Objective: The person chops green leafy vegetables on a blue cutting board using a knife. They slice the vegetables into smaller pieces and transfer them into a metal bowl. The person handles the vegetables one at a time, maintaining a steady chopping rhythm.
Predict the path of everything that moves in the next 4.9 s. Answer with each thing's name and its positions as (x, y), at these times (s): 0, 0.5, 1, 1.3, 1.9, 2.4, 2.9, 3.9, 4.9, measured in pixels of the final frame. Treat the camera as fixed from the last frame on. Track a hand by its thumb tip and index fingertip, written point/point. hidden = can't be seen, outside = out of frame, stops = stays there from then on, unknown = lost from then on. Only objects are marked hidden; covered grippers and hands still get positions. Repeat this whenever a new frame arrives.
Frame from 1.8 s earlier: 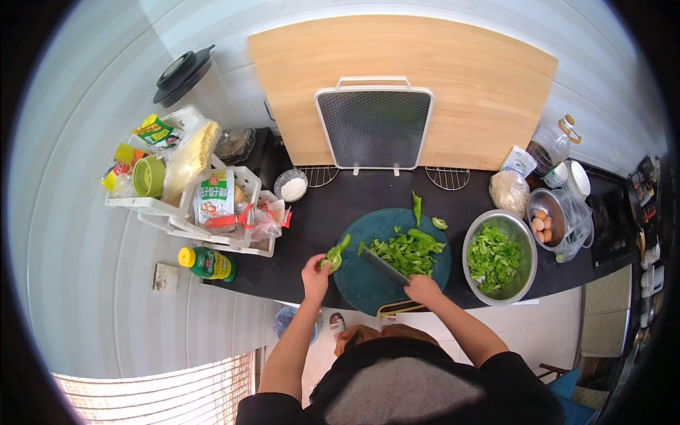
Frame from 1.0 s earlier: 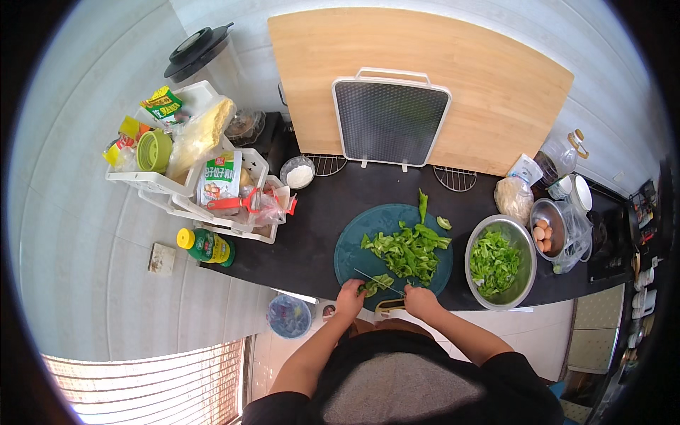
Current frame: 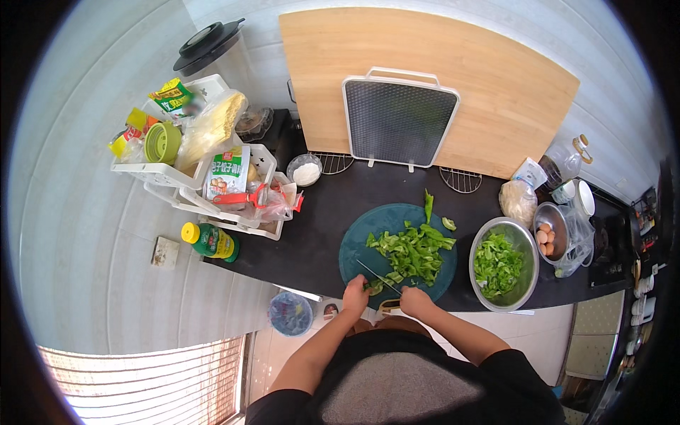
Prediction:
kitchen knife: (378, 276) (377, 262) (367, 281) (373, 256) (370, 275) (371, 258) (371, 273) (361, 267) (448, 256)
left hand: (370, 290)/(364, 282) (368, 291)/(361, 282) (368, 289)/(363, 285) (368, 286)/(363, 282) (369, 286)/(366, 287) (368, 287)/(364, 288) (372, 287)/(368, 288) (375, 284)/(375, 284) (404, 271)/(406, 264)
right hand: (403, 298)/(405, 297) (396, 284)/(400, 284) (396, 301)/(397, 298) (387, 283)/(390, 282) (394, 298)/(398, 296) (389, 281)/(394, 280) (396, 294)/(400, 294) (388, 291)/(391, 288) (445, 286)/(447, 286)

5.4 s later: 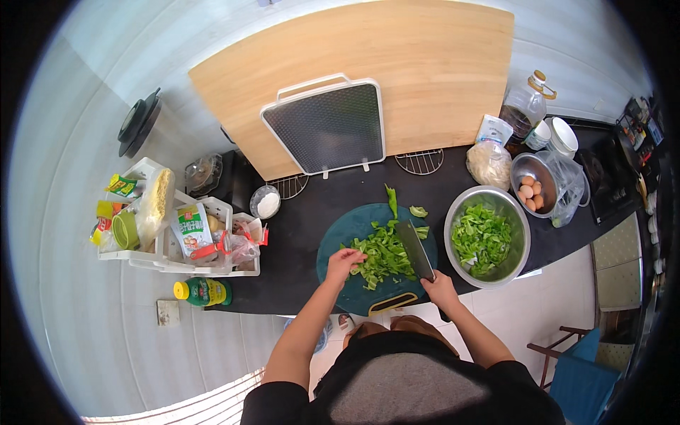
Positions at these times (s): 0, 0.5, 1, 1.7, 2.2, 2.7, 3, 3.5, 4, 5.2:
kitchen knife: (414, 251) (410, 252) (423, 256) (378, 280) (381, 262) (369, 280) (357, 280) (364, 279) (360, 259) (359, 273)
slender green pepper strip: (392, 200) (392, 200) (392, 200) (344, 207) (343, 277) (360, 284) (361, 281) (365, 284) (363, 284) (358, 284)
left hand: (359, 251)/(361, 253) (361, 254)/(357, 256) (389, 215)/(379, 218) (340, 225)/(340, 224) (336, 289)/(333, 287) (351, 293)/(349, 289) (356, 296)/(355, 294) (358, 292)/(358, 290) (357, 292)/(357, 293) (355, 286)/(354, 285)
right hand: (423, 280)/(428, 279) (422, 281)/(427, 282) (431, 286)/(437, 288) (406, 297)/(412, 296) (403, 281)/(410, 280) (399, 291)/(404, 287) (389, 290)/(391, 285) (394, 290)/(400, 288) (381, 279)/(385, 279) (386, 289)/(394, 287)

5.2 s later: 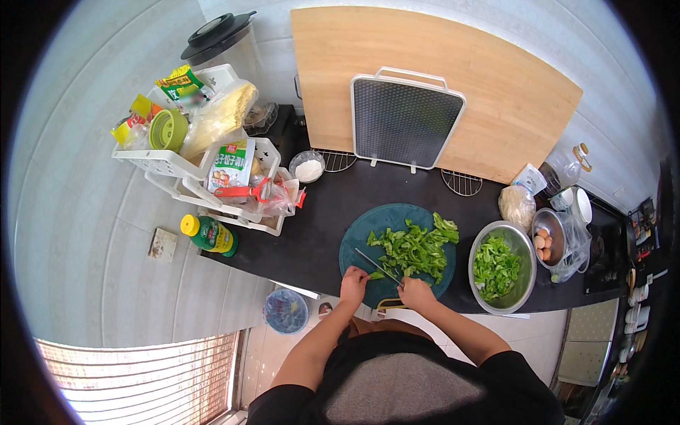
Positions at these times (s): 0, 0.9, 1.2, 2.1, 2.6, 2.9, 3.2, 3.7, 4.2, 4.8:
kitchen knife: (377, 266) (362, 269) (371, 272) (356, 264) (377, 269) (368, 268) (365, 251) (438, 266) (445, 275) (400, 288)
broad green pepper strip: (444, 228) (444, 228) (444, 228) (444, 228) (444, 228) (444, 228) (444, 228) (444, 228) (444, 235) (385, 215)
short pale green pepper chunk: (449, 224) (449, 224) (449, 224) (449, 224) (449, 224) (449, 224) (449, 224) (449, 224) (444, 234) (387, 212)
left hand: (367, 277)/(366, 275) (362, 279)/(367, 277) (364, 282)/(368, 280) (363, 282)/(369, 279) (364, 278)/(367, 278) (361, 279)/(368, 277) (362, 279)/(366, 277) (425, 235)/(427, 226) (435, 244)/(443, 234) (385, 223)/(378, 217)
right hand: (399, 288)/(405, 289) (392, 291)/(394, 287) (399, 294)/(401, 291) (381, 287)/(383, 285) (391, 295)/(397, 295) (385, 296)/(389, 294) (378, 281)/(382, 282) (437, 294)/(441, 300) (445, 300)/(449, 307) (418, 302)/(423, 303)

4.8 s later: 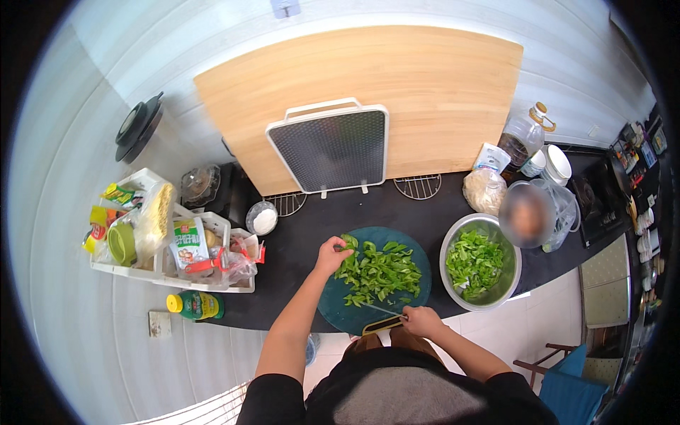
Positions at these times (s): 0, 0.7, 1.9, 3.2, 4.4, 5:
kitchen knife: (381, 309) (382, 289) (351, 279) (334, 293) (344, 297) (350, 284)
broad green pepper strip: (346, 245) (332, 290) (351, 298) (348, 299) (353, 300) (355, 303)
left hand: (351, 251)/(342, 247) (320, 292)/(313, 284) (346, 315)/(350, 308) (344, 312)/(347, 308) (346, 310)/(347, 307) (348, 312)/(350, 301)
right hand: (402, 319)/(408, 317) (403, 308)/(409, 305) (377, 296)/(382, 295) (367, 306)/(368, 303) (376, 311)/(378, 306) (376, 304)/(379, 301)

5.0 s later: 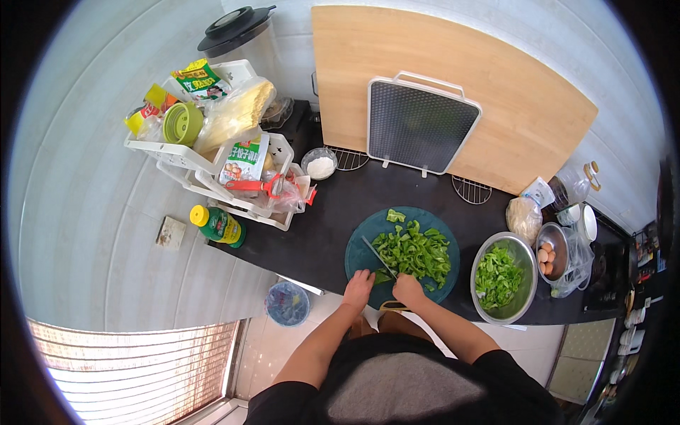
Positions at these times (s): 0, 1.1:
kitchen knife: (378, 257) (375, 272)

